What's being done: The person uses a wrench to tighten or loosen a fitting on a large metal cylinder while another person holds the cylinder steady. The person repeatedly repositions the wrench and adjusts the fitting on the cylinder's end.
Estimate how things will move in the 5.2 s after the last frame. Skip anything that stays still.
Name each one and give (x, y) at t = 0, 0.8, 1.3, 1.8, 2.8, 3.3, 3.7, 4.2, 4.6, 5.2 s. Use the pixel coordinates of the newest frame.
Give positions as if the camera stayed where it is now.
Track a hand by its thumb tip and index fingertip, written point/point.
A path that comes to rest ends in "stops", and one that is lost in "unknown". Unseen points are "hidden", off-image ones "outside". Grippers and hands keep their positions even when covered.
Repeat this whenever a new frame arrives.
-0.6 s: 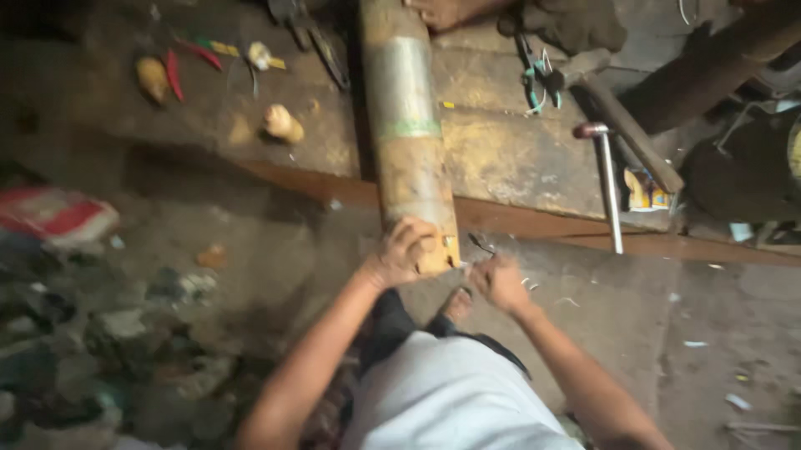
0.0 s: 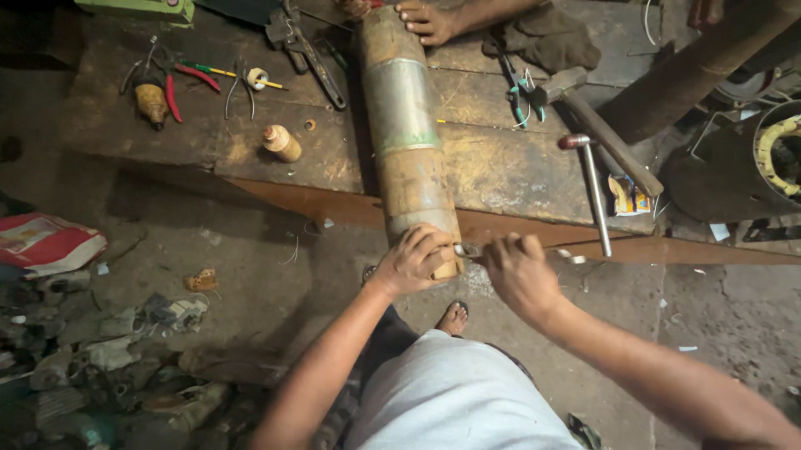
silver offset ring wrench: (518, 254) (527, 260) (533, 254) (502, 261) (523, 247) (513, 256) (537, 265) (534, 256) (549, 251) (528, 250)
left hand: (446, 277)/(448, 254) (456, 282)/(456, 254) (452, 274)/(457, 258) (451, 278)/(452, 252) (449, 269)/(455, 264) (449, 279)/(449, 257) (451, 283)/(459, 255) (455, 277)/(461, 262) (460, 275)/(464, 264) (467, 262)/(470, 253)
right hand: (494, 264)/(500, 255) (498, 270)/(517, 266) (498, 260)/(519, 257) (484, 260)/(494, 251) (483, 254)/(511, 247) (492, 259)/(507, 255) (506, 272)/(526, 267) (508, 264)/(507, 249) (541, 267)/(561, 255) (537, 256)/(543, 255)

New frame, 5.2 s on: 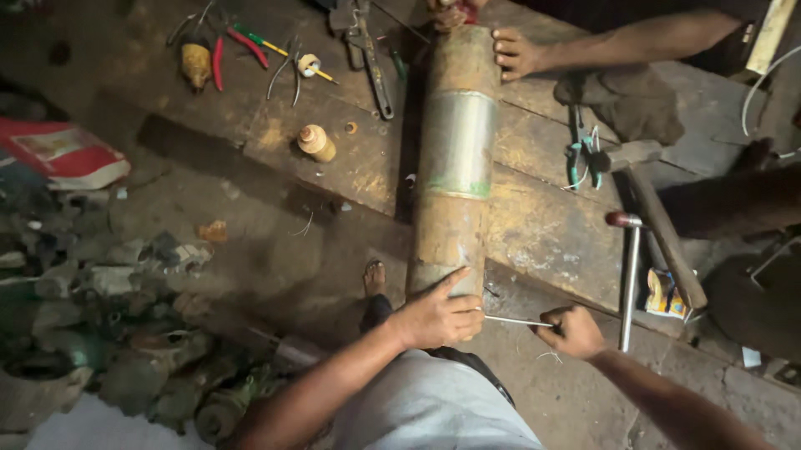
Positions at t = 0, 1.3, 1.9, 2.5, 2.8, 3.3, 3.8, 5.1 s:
silver offset ring wrench: (532, 324) (512, 352) (510, 328) (528, 339) (534, 337) (541, 341) (536, 339) (502, 340)
left hand: (466, 336)/(472, 328) (441, 342)/(458, 315) (443, 330)/(460, 316) (448, 333)/(456, 323) (451, 333)/(459, 325) (452, 336)/(461, 322) (450, 336)/(455, 325) (426, 343)/(436, 333)
right hand: (540, 334)/(546, 333) (480, 348)/(494, 343) (483, 341)/(487, 336) (530, 360)/(537, 354) (549, 356)/(554, 352) (549, 355)/(553, 346) (554, 354)/(551, 345) (504, 347)/(509, 327)

